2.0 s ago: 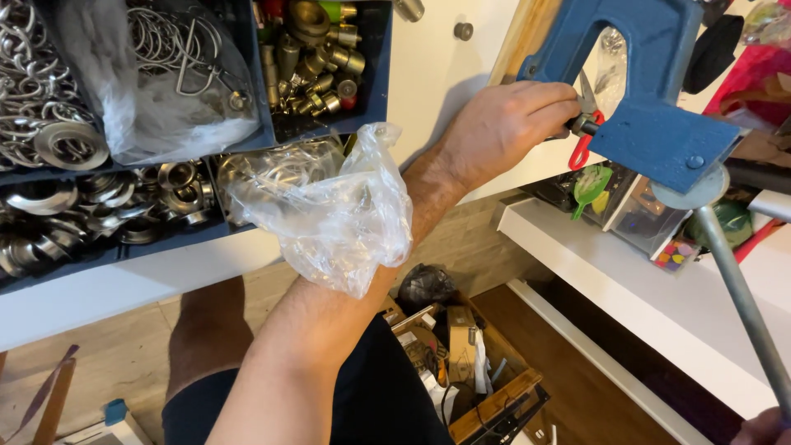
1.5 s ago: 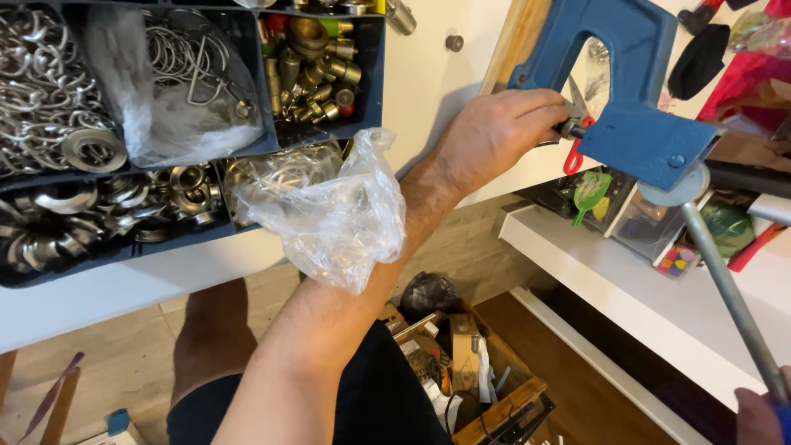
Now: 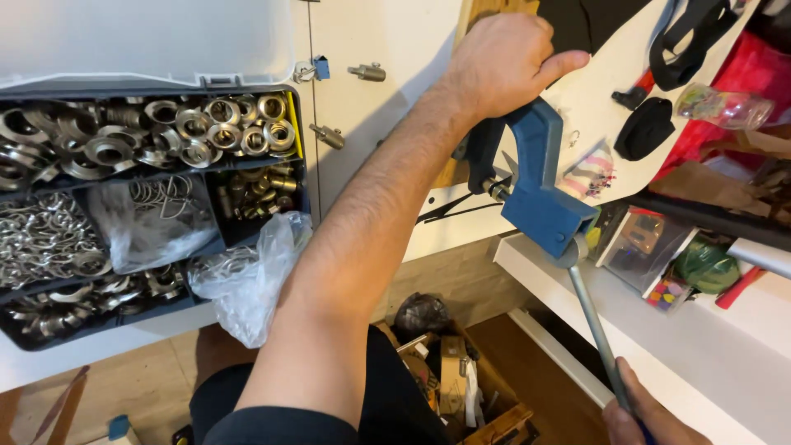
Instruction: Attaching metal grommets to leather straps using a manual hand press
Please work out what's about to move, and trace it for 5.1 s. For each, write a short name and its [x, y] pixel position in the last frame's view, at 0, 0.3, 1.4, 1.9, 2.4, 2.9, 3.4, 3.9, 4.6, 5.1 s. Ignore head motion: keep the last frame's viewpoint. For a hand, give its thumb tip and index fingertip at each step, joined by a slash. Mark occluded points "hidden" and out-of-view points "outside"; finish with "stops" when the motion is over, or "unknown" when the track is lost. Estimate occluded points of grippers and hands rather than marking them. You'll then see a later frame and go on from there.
black leather strap piece with metal grommet: [487, 184] [487, 184] [496, 185] [502, 179] [499, 194] [496, 208] [450, 237] [433, 272] [453, 303] [448, 311]
blue hand press with lever: [546, 213] [564, 220] hidden hidden [539, 208] stops
left hand: [588, 56]/[530, 69] [585, 56]/[529, 64] [498, 187]/[499, 174] [503, 182]/[497, 172] [496, 190]/[496, 190] [493, 203]/[492, 196] [458, 242]/[458, 225] [450, 279]/[448, 264] [444, 310]/[448, 302] [437, 319]/[440, 316]

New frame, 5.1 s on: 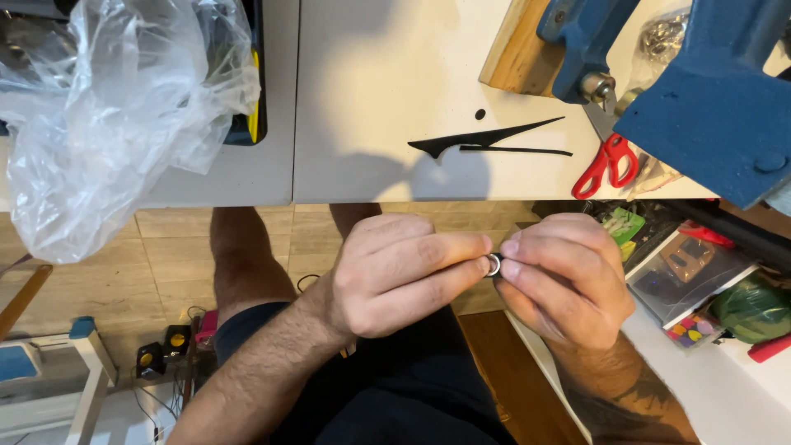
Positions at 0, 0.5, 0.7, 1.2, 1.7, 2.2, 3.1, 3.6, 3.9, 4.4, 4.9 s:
black leather strap piece with metal grommet: [493, 263] [487, 269] [486, 265] [480, 278] [480, 283] [476, 291] [476, 298] [471, 302] [470, 305] [477, 306] [544, 201]
left hand: [477, 268]/[480, 266] [469, 272]/[472, 268] [472, 269]/[471, 263] [470, 279]/[469, 276] [463, 283]/[473, 277] [461, 289]/[465, 285] [462, 295]/[467, 290] [456, 298]/[459, 295] [458, 305]/[456, 302] [460, 309]/[464, 306] [533, 177]/[541, 183]
right hand: [494, 278]/[509, 266] [490, 283]/[506, 270] [490, 274]/[507, 261] [483, 289]/[495, 275] [480, 292]/[491, 279] [479, 303]/[487, 293] [485, 318]/[487, 300] [493, 323]/[486, 293] [496, 329]/[483, 299] [494, 335]/[489, 309] [545, 187]/[553, 180]

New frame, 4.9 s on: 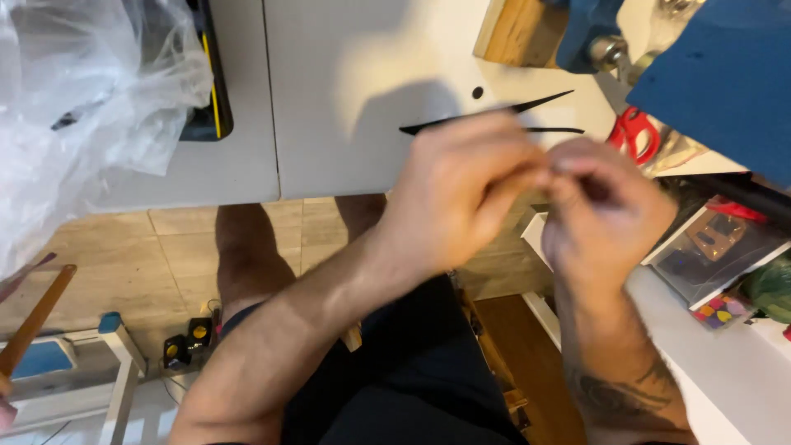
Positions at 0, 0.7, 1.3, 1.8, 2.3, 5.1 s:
black leather strap piece with metal grommet: [548, 188] [636, 50] [642, 40] hidden hidden hidden
blue hand press with lever: [727, 84] [727, 84] [727, 84] [727, 84] [727, 84] [761, 143]
left hand: [534, 164]/[544, 170] [613, 63]/[598, 76] [618, 50]/[616, 58] [634, 65]/[600, 74] [614, 61]/[599, 54] [590, 97]/[592, 67]
right hand: [550, 174]/[559, 166] [619, 80]/[669, 75] [642, 67]/[666, 63] [687, 32]/[665, 63] [644, 88]/[656, 84] outside

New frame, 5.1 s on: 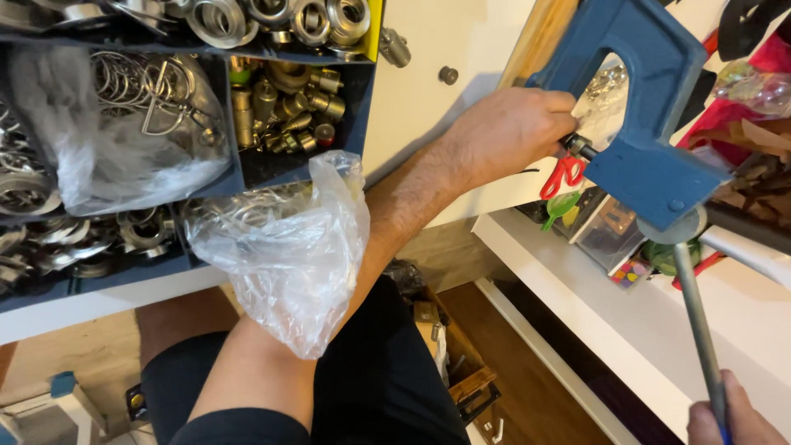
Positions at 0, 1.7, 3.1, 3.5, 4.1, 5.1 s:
black leather strap piece with metal grommet: hidden [582, 129] [582, 129] [582, 129] [600, 111] outside
blue hand press with lever: [653, 176] [703, 152] [664, 159] [665, 136] [713, 61] [713, 61]
small cylindrical metal die: [447, 75] [447, 75] hidden hidden hidden [588, 122]
left hand: [555, 158]/[555, 140] outside outside unknown

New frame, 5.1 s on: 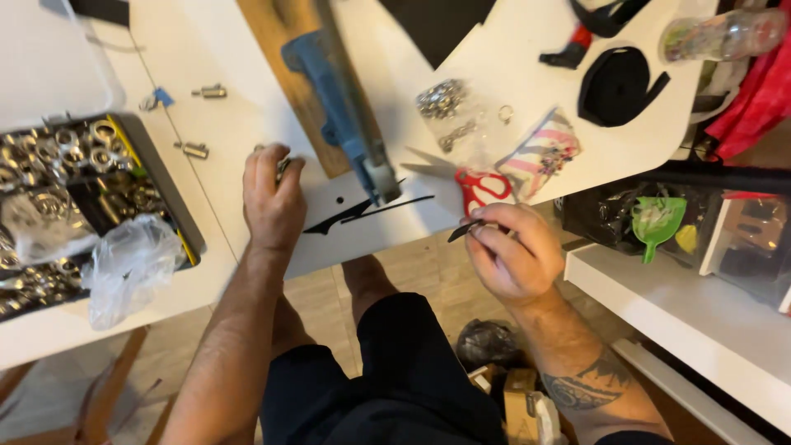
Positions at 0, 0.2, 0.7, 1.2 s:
black leather strap piece with metal grommet: [466, 229] [515, 229] [616, 370] [477, 405]
small cylindrical metal die: [283, 164] [291, 165] [301, 194] [360, 268]
left hand: [295, 157]/[301, 162] [300, 156]/[303, 160] [314, 186]/[312, 177] [453, 394]/[454, 391]
right hand: [464, 226]/[472, 231] [500, 231]/[508, 232] [588, 343]/[590, 324] [474, 398]/[468, 385]

